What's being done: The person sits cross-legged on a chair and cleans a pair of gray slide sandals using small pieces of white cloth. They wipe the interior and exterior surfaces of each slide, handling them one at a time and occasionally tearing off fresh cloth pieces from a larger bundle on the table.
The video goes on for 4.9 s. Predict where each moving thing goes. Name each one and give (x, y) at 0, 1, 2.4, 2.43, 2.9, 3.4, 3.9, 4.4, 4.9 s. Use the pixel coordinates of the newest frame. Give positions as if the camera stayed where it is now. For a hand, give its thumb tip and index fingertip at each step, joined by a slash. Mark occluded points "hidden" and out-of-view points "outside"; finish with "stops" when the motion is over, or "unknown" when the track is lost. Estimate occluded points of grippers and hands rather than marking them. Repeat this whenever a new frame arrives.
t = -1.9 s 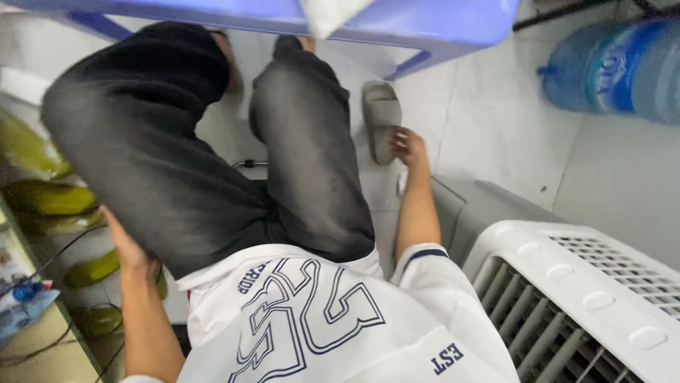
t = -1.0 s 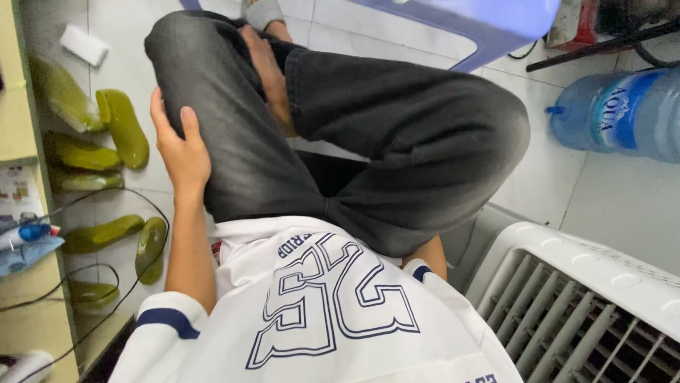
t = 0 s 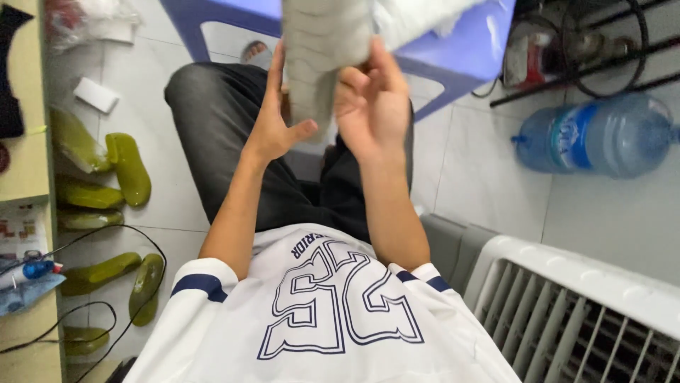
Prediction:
gray slide sandal: (324, 48) outside outside stops
large white cotton bundle: (425, 17) outside outside outside outside outside outside outside outside
small white cotton piece: hidden hidden hidden hidden hidden hidden hidden (450, 126) (480, 101)
left hand: (315, 123)/(280, 42) (232, 9)/(260, 5) (423, 8)/outside (421, 10)/outside (423, 13)/(457, 20) (456, 65)/(469, 27) (444, 69)/(447, 42) (438, 39)/(456, 40) (456, 72)/(509, 33)
right hand: (377, 43)/(371, 53) outside (464, 41)/(460, 39) (464, 45)/(461, 41) (458, 77)/(448, 80) (494, 63)/(464, 94) (457, 84)/(473, 73) (465, 151)/(446, 141) (500, 107)/(478, 105)

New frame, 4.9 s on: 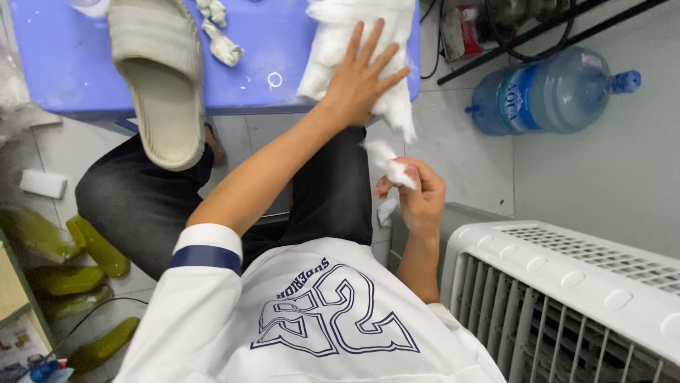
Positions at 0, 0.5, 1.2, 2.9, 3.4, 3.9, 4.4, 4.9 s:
large white cotton bundle: (359, 53) (367, 33) stops
small white cotton piece: (390, 165) (282, 103) (281, 109) (272, 116) (248, 29) (232, 14) (239, 27) (243, 29)
clear plastic spray bottle: (90, 5) (90, 5) (90, 5) (90, 5) (105, 6) (122, 6) (140, 7) (146, 6)
left hand: (376, 112)/(413, 69) (283, 112)/(273, 105) (270, 118)/(267, 101) (271, 122)/(263, 99) unknown
right hand: (407, 169)/(390, 167) (284, 103)/(278, 109) (292, 107)/(289, 109) (286, 108)/(279, 104) (259, 36)/(260, 21) (240, 22)/outside (248, 33)/(264, 7) (251, 35)/(268, 9)

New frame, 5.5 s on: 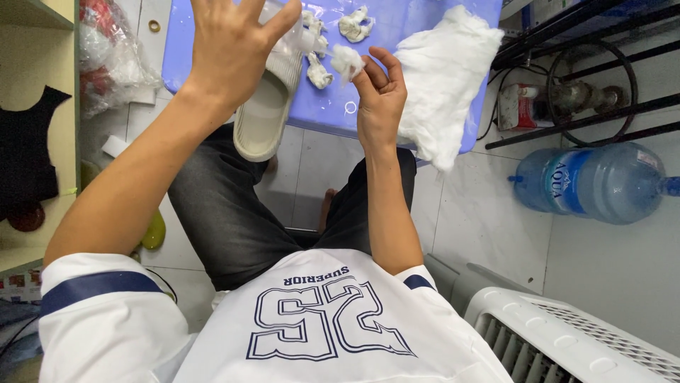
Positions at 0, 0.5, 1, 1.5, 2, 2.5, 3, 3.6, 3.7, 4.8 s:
gray slide sandal: (268, 99) (268, 99) (268, 99) (268, 99) (268, 99) (268, 99) (227, 87) (218, 93) (224, 96) (204, 101)
small white cotton piece: (346, 62) (345, 63) (344, 63) (346, 63) (355, 55) (356, 98) (277, 115) (342, 122) (338, 126) (294, 84)
left hand: (245, 15)/(293, 5) (248, 14)/(291, 8) (255, 16)/(288, 16) (233, 24)/(284, 11) unknown
right hand: (353, 67)/(371, 51) (351, 69)/(368, 53) (351, 69)/(369, 53) (351, 69)/(369, 52) (362, 62)/(377, 43) (360, 103)/(368, 91) (282, 113)/(278, 101) (350, 127)/(353, 114) (347, 128)/(347, 117) (296, 93)/(304, 73)

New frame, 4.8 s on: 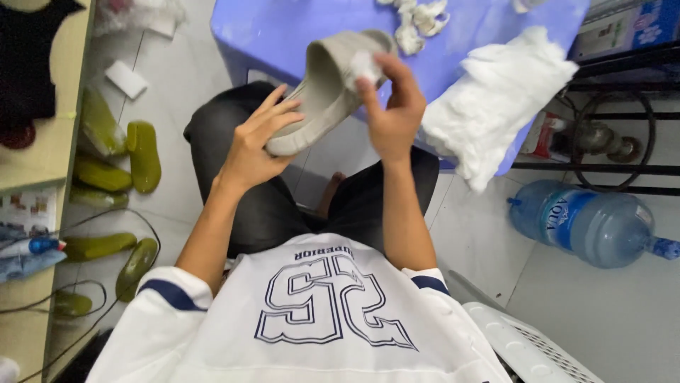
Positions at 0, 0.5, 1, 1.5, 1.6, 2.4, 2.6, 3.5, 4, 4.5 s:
gray slide sandal: (329, 93) (318, 75) (327, 69) (332, 63) (335, 66) (362, 57) (365, 57) (371, 47) (362, 54) (369, 48)
small white cotton piece: (363, 68) (337, 97) (345, 76) (424, 59) (409, 77) (368, 77) (396, 63) (377, 61) (396, 48) (384, 75)
left hand: (304, 143)/(301, 118) (312, 134)/(304, 110) (309, 135)/(298, 110) (303, 133)/(294, 109) (300, 138)/(294, 113) (357, 51)/(351, 65) (353, 54)/(356, 64) (349, 53)/(358, 55) (351, 57)/(360, 60) (357, 59)/(347, 73)
right hand: (363, 78)/(377, 59) (327, 92)/(337, 86) (336, 68)/(346, 58) (446, 47)/(430, 47) (435, 57)/(414, 61) (367, 80)/(382, 72) (391, 62)/(398, 59) (372, 63)/(377, 71) (388, 47)/(396, 53) (396, 59)/(391, 58)

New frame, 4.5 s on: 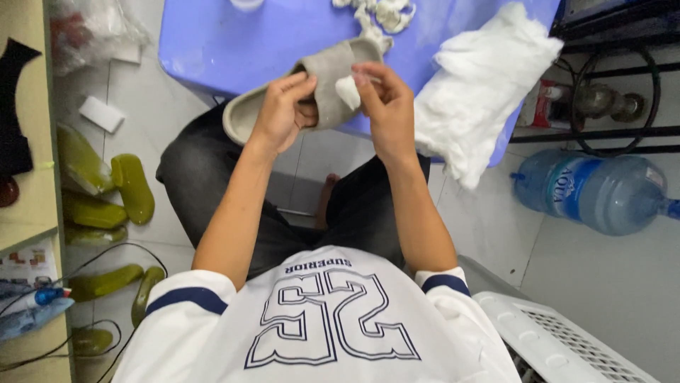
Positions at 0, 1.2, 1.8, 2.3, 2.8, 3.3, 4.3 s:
small white cotton piece: (348, 91) (320, 83) (353, 55) (347, 56) hidden hidden (334, 109)
left hand: (318, 78)/(309, 94) (313, 74)/(316, 88) (310, 79)/(331, 78) (278, 89)/(334, 75) (323, 118)/(338, 117) (356, 128)/(334, 134) (303, 105)/(270, 69)
right hand: (357, 75)/(353, 72) (315, 91)/(315, 91) (349, 62)/(350, 66) (343, 62)/(346, 63) (332, 65)/(335, 69) (342, 80)/(346, 85) (343, 117)/(341, 107)

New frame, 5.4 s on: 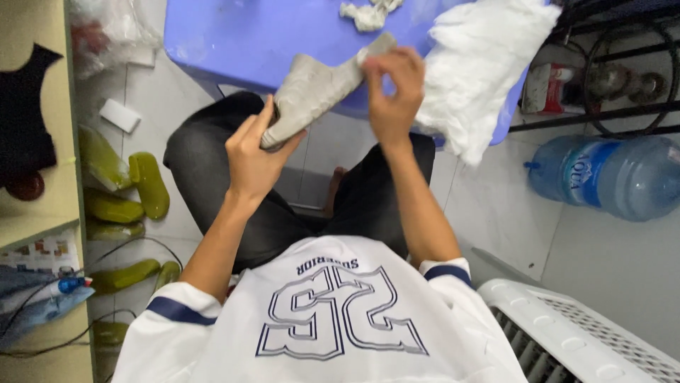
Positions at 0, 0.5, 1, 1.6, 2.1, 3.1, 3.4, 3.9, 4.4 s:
gray slide sandal: (319, 89) (308, 78) (311, 80) (309, 87) (317, 85) (319, 71) (323, 72) (323, 71) (321, 67)
small white cotton piece: (363, 59) (315, 110) hidden hidden (314, 68) (302, 84) (352, 98) (314, 100) (304, 117)
left hand: (300, 131)/(269, 96) (288, 127)/(256, 92) (294, 130)/(263, 93) (289, 132)/(262, 95) (296, 134)/(284, 102) (296, 133)/(292, 92) (295, 127)/(290, 87) (302, 126)/(294, 87) (292, 127)/(289, 82)
right hand: (368, 63)/(367, 62) (317, 109)/(315, 111) (306, 108)/(297, 105) (379, 54)/(378, 40) (314, 77)/(310, 77) (307, 89)/(300, 87) (366, 80)/(362, 69) (323, 100)/(320, 92) (307, 118)/(314, 127)

